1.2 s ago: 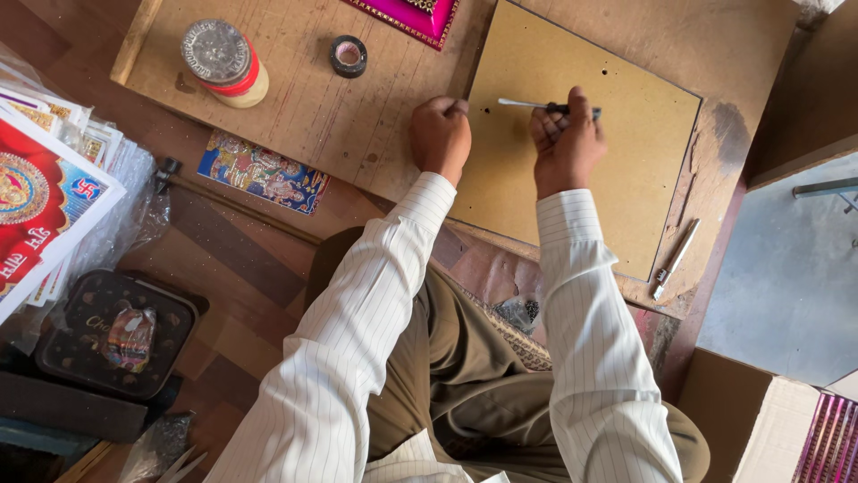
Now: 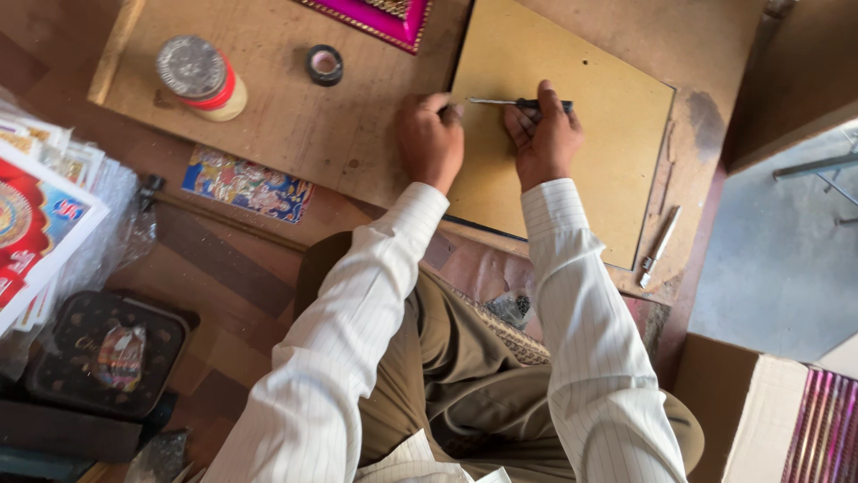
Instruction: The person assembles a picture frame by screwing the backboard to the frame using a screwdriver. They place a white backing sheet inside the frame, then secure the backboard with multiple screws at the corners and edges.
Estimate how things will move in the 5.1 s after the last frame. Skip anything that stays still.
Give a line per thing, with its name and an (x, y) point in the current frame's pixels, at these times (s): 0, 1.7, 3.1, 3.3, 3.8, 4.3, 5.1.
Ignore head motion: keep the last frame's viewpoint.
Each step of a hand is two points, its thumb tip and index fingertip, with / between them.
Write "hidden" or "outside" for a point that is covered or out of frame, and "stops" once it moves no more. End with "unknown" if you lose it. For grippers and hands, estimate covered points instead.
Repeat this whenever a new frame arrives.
black-handled screwdriver: (527, 103) (658, 237) stops
brown backboard: (559, 131) (368, 22) (381, 72) stops
left hand: (454, 107)/(449, 101) (405, 25)/outside (466, 147)/(474, 114) (467, 146)/(472, 113) (464, 143)/(468, 111) (460, 144)/(453, 116) (468, 142)/(473, 110)
right hand: (551, 84)/(545, 95) (635, 227)/(639, 230) (621, 227)/(637, 230) stops

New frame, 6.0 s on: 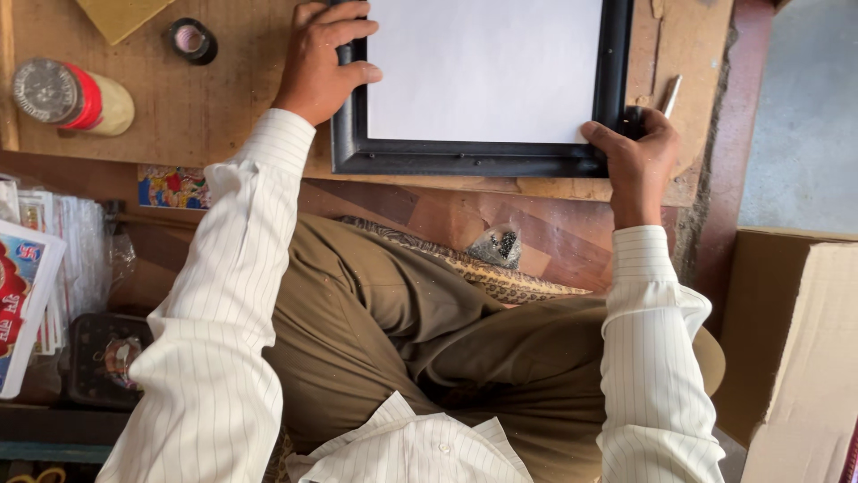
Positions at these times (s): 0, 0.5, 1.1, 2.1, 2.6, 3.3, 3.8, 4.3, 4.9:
black-handled screwdriver: (634, 119) (632, 119) (632, 116) (661, 114) (685, 106) (680, 113) outside (775, 56) (738, 51)
brown backboard: (123, 13) (123, 13) (123, 13) outside outside outside (545, 4) (458, 23) (443, 24)
left hand: (376, 77)/(373, 29) (377, 78)/(374, 30) (377, 75)/(373, 30) outside outside (357, 38)/(356, 27) (430, 163)/(443, 154) (315, 19)/(318, 9) (351, 38)/(344, 22)
right hand: (588, 126)/(609, 118) (586, 126)/(607, 118) (587, 124)/(608, 122) (625, 98)/(637, 100) (651, 91)/(656, 100) (758, 50)/(693, 52) (820, 67)/(793, 34) (732, 52)/(701, 22) (692, 49)/(672, 12)

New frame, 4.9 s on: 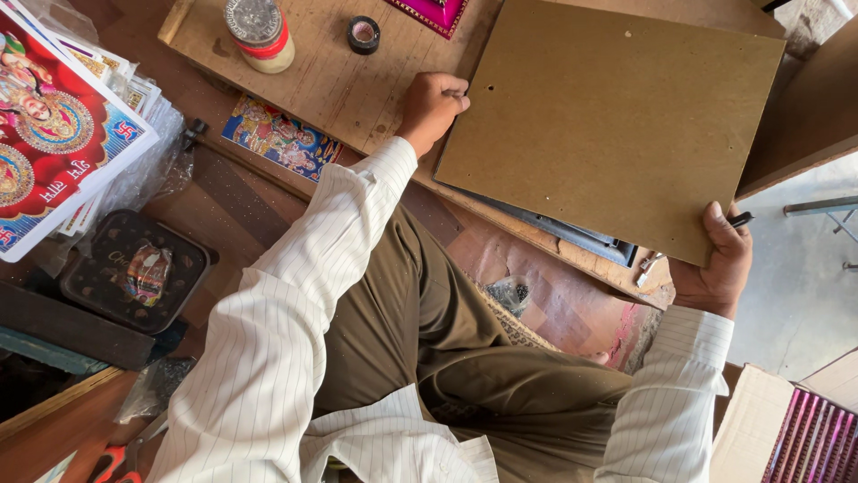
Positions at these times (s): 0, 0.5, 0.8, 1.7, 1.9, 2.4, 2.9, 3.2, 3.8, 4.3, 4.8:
black-handled screwdriver: (740, 219) (707, 222) (671, 222) (656, 194) (671, 204) hidden hidden hidden hidden (680, 218) (666, 223)
brown backboard: (610, 127) (597, 140) (570, 151) (562, 139) (590, 131) hidden hidden hidden hidden (570, 185) (577, 156)
pink and gold picture frame with black back: (570, 233) (570, 233) (570, 233) hidden hidden (621, 327) (647, 371) (608, 358) (601, 294) hidden hidden
left hand: (471, 97)/(469, 84) (468, 116)/(461, 90) (459, 118)/(453, 93) (475, 112)/(454, 83) (489, 102)/(474, 77) (496, 216)/(486, 211) (486, 271)/(479, 268) (465, 257)/(465, 253) (477, 180)/(462, 142) (495, 113)/(481, 96) (502, 144)/(515, 130)
right hand: (713, 206)/(704, 179) (676, 214)/(686, 198) (655, 218)/(653, 217) (626, 195)/(634, 197) (646, 204)/(655, 203) (832, 414)/outside (832, 446)/outside (841, 476)/outside (735, 367)/(772, 381) (638, 207)/(660, 212) (632, 212)/(662, 207)

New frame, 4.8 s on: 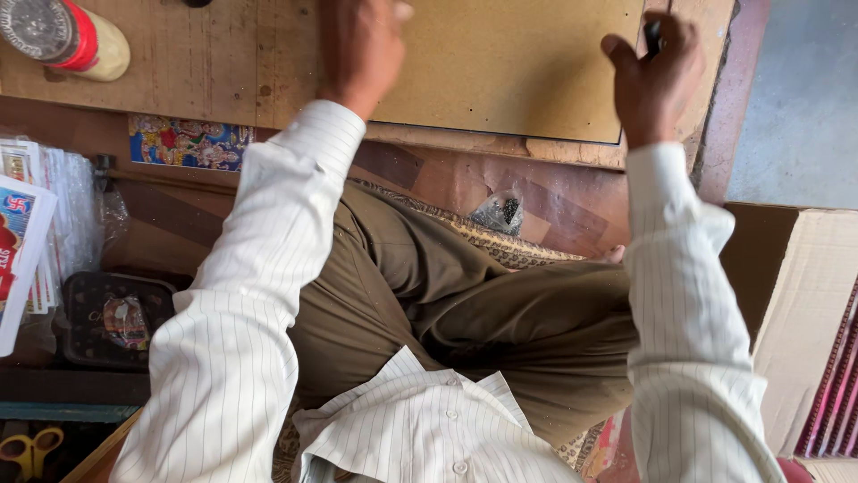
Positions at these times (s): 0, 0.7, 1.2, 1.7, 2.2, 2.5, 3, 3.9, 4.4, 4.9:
black-handled screwdriver: (653, 38) (509, 201) (498, 205) (505, 188) (513, 170) (519, 156) (529, 156) stops
left hand: (413, 19)/outside (455, 117)/(470, 76) (485, 125)/(486, 71) (481, 111)/(480, 62) (462, 100)/(469, 62) (534, 201)/(550, 174) outside outside unknown
right hand: (605, 41)/(643, 18) (508, 201)/(513, 201) (508, 209)/(505, 204) (497, 200)/(503, 196) (493, 182)/(495, 175) (501, 159)/(499, 153) (513, 163)/(511, 160) (515, 175)/(514, 170) (511, 168)/(509, 166) (513, 160)/(513, 160)

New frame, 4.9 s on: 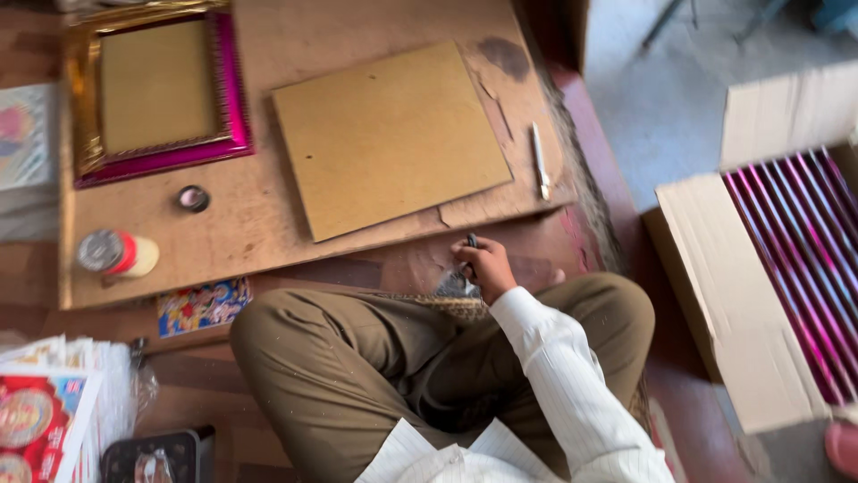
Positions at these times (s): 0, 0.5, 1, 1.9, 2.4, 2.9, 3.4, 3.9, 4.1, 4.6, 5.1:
black-handled screwdriver: (472, 244) (469, 242) (459, 256) (438, 266) (441, 248) (445, 178) (455, 186) (450, 186) (450, 186) (430, 178) (415, 167)
small dark screw: hidden hidden (439, 244) (402, 204) (403, 204) (413, 201) hidden hidden hidden (406, 203) (410, 196)
left hand: outside (404, 211)/(402, 191) (431, 244)/(434, 239) (399, 205)/(396, 203) (399, 201)/(399, 198) (406, 198)/(400, 201) (404, 199)/(398, 201) (402, 201)/(399, 201) (403, 200)/(398, 201) (401, 198)/(399, 196) (407, 197)/(411, 191)
right hand: (456, 249)/(457, 249) (456, 239)/(456, 242) (450, 242)/(451, 248) (435, 273)/(431, 257) (437, 257)/(439, 230) (449, 177)/(455, 142) (456, 178)/(467, 147) (452, 180)/(463, 150) (452, 180)/(462, 150) (433, 179)/(436, 149) (418, 172)/(420, 134)

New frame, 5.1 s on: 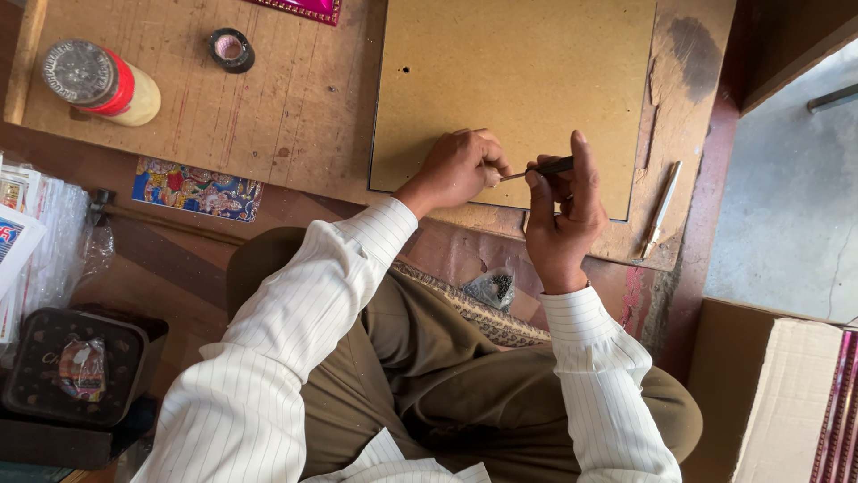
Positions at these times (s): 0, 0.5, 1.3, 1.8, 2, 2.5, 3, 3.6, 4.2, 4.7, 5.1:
right hand: (538, 172)/(578, 133) (534, 169)/(568, 123) (532, 166)/(574, 130) (530, 166)/(570, 130) (533, 167)/(571, 130) (535, 164)/(569, 127) (532, 163)/(558, 132) (528, 165)/(548, 140) (530, 161)/(554, 147) (526, 167)/(549, 153) (527, 163)/(548, 156)

